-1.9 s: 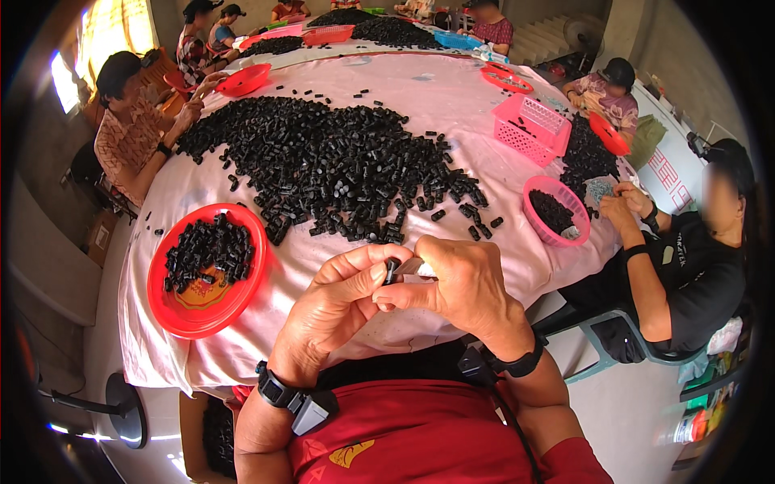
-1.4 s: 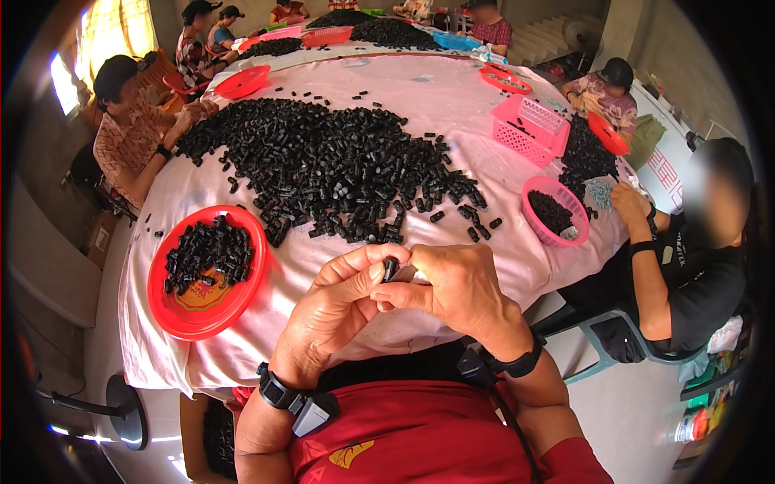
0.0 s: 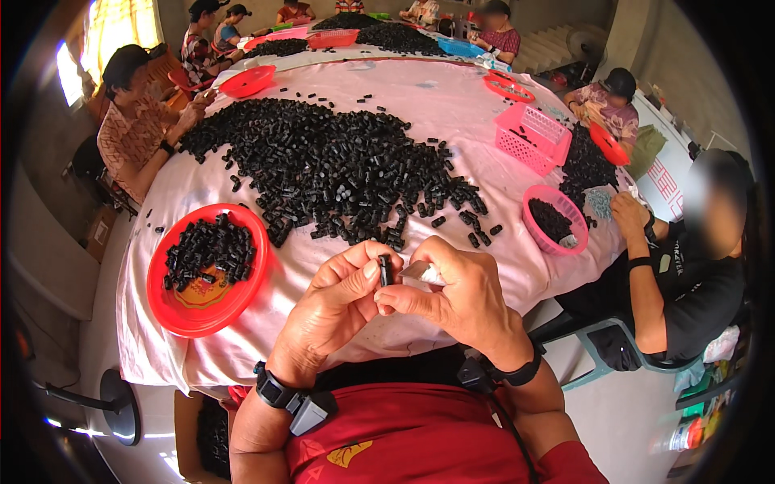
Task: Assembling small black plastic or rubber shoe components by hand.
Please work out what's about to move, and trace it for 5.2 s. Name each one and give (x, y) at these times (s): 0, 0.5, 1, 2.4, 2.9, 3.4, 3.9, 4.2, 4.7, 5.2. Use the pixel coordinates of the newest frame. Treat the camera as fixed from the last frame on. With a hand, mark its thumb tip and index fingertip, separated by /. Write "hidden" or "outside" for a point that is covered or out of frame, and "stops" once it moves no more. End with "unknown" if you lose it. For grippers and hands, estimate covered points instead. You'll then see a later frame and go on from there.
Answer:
small black plastic piece: (386, 270) (390, 275) (390, 275) (393, 276) (393, 273) (397, 278) (395, 293) (397, 289) (403, 289) hidden
small knife with white-wrapped handle: (425, 272) (421, 274) (420, 274) (420, 275) (428, 281) (433, 280) (446, 278) (442, 282) (455, 282) (461, 253)
left hand: (370, 262)/(394, 257) (379, 265)/(398, 257) (381, 267)/(399, 261) (385, 270)/(401, 262) (378, 274)/(401, 267) (379, 279)/(408, 265) (381, 280)/(413, 267) (382, 282)/(411, 268) (393, 298)/(412, 274) (311, 221)/(329, 215)
right hand: (383, 298)/(424, 270) (378, 304)/(429, 274) (379, 304)/(421, 276) (381, 305)/(426, 282) (393, 288)/(393, 265) (396, 287)/(391, 273) (407, 282)/(393, 269) (405, 286)/(401, 269) (410, 281)/(404, 267) (419, 248)/(418, 239)

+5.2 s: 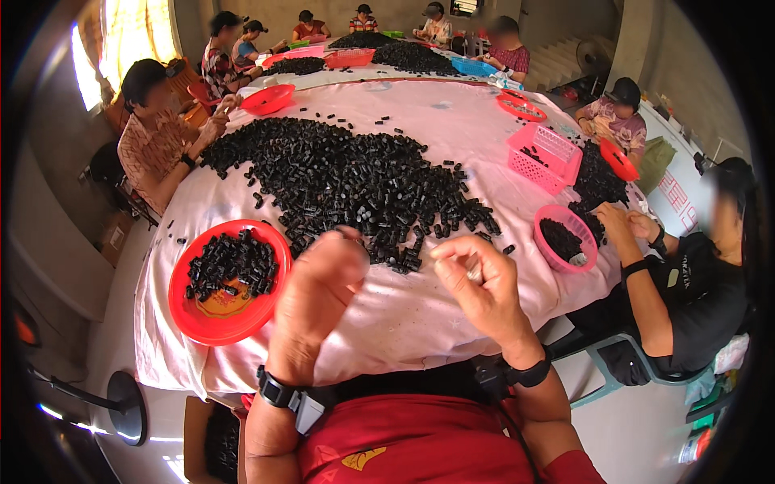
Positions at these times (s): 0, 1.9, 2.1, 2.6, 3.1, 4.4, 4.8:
small black plastic piece: hidden (405, 280) (410, 282) (410, 293) (409, 293) (414, 283) (417, 292)
small knife with white-wrapped handle: (473, 271) (455, 287) (458, 286) (456, 292) (454, 298) (465, 283) (465, 277)
left hand: (334, 240)/(351, 234) (385, 275)/(398, 266) (387, 278)/(401, 268) (396, 292)/(415, 273) (393, 288)/(414, 270) (390, 275)/(405, 273) (401, 285)/(415, 283)
right hand: (435, 267)/(433, 258) (424, 291)/(420, 266) (428, 291)/(420, 265) (425, 296)/(414, 275) (423, 306)/(417, 270) (432, 288)/(428, 279) (433, 283)/(425, 281)

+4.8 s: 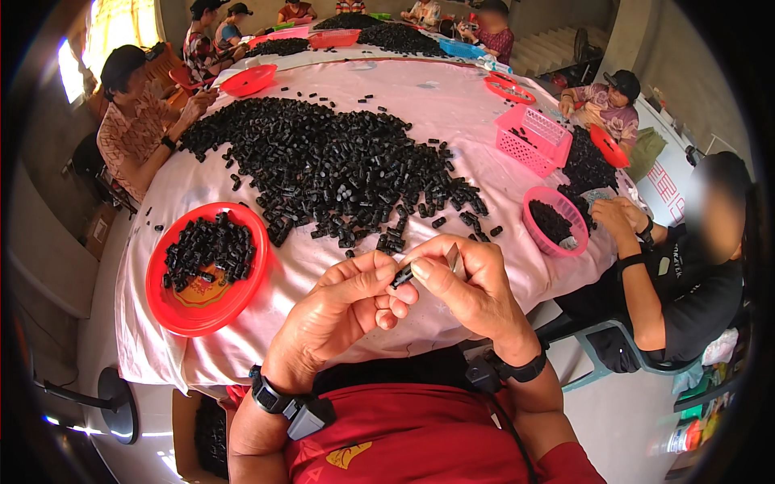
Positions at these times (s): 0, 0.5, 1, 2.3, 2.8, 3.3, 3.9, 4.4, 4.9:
small knife with white-wrapped handle: (454, 260) (455, 267) (430, 274) (426, 275) (426, 276) (427, 278) (425, 279) (433, 287) (430, 289)
right hand: (420, 266)/(411, 264) (413, 268)/(419, 255) (385, 308)/(425, 267) (384, 309)/(430, 278) (383, 310)/(433, 280) (385, 308)/(435, 280) (384, 307)/(431, 281) (403, 294)/(410, 264) (395, 295)/(416, 268)

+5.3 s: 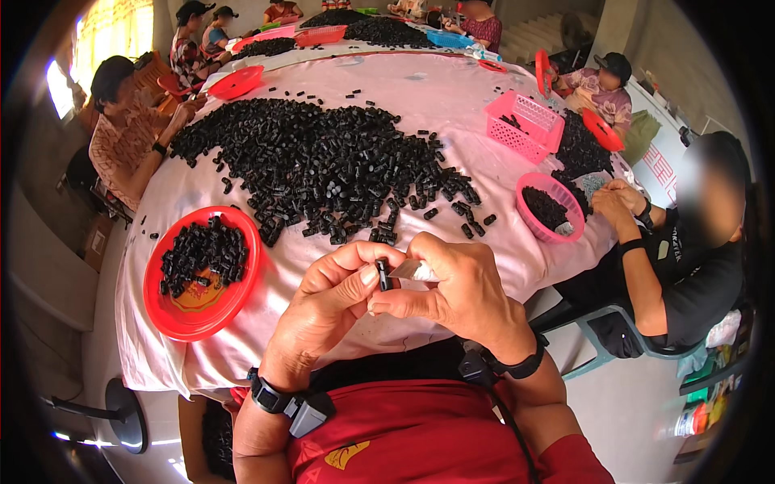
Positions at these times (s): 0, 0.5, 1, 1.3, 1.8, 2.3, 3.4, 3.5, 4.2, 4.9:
small black plastic piece: (384, 273) (382, 274) (383, 273) (384, 273) (384, 275) (386, 276) (384, 272) (384, 272) (385, 257) (383, 269)
small knife with white-wrapped handle: (417, 271) (415, 269) (415, 271) (414, 270) (414, 272) (416, 274) (412, 278) (411, 278) (436, 266) (418, 267)
left hand: (373, 266)/(397, 252) (371, 267)/(398, 252) (374, 265)/(400, 253) (376, 266)/(398, 259) (378, 269)/(401, 257) (379, 267)/(403, 254) (377, 267)/(401, 253) (377, 266)/(400, 251) (362, 258)/(383, 240) (373, 263)/(396, 246)
right hand: (377, 305)/(414, 269) (375, 306)/(419, 270) (374, 306)/(424, 271) (373, 304)/(426, 274) (373, 308)/(424, 274) (371, 309)/(418, 275) (374, 303)/(411, 276) (374, 304)/(411, 275) (397, 275)/(403, 252) (375, 300)/(410, 261)

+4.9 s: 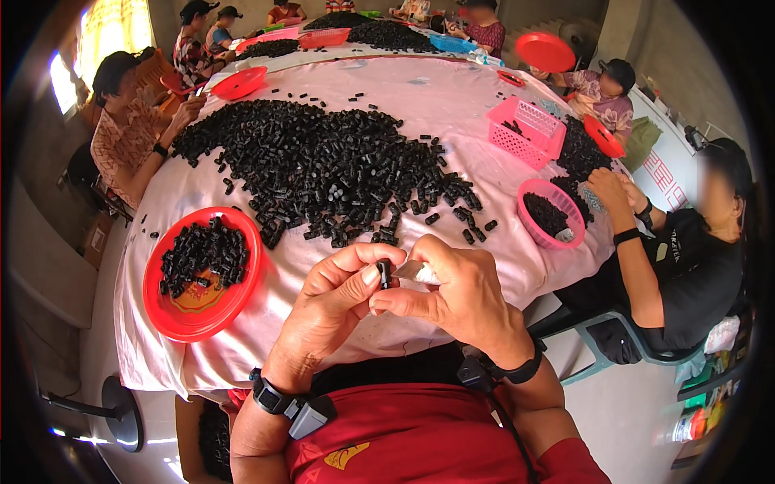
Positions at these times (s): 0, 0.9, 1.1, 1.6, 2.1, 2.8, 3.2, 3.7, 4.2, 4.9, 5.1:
small knife with white-wrapped handle: (420, 272) (415, 273) (412, 276) (410, 276) (430, 276) (446, 267) (443, 263) (414, 271) (416, 271) (427, 269) (430, 280)
right hand: (376, 305)/(412, 266) (376, 305)/(416, 273) (374, 305)/(414, 273) (373, 301)/(408, 268) (403, 289)/(392, 257) (411, 273)/(399, 251) (407, 270)/(411, 250) (376, 304)/(412, 266) (378, 304)/(411, 264) (388, 291)/(413, 257) (400, 288)/(393, 241)

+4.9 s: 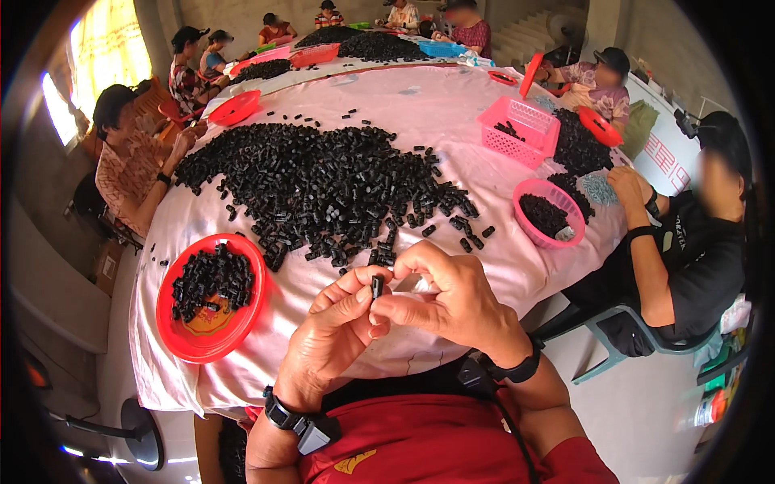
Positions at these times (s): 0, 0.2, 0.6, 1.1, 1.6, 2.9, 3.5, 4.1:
right hand: (380, 308)/(403, 273) (392, 304)/(381, 259) (389, 296)/(392, 267) (373, 321)/(410, 286) (372, 324)/(415, 285) (373, 323)/(415, 291) (372, 324)/(413, 290) (388, 314)/(377, 274)

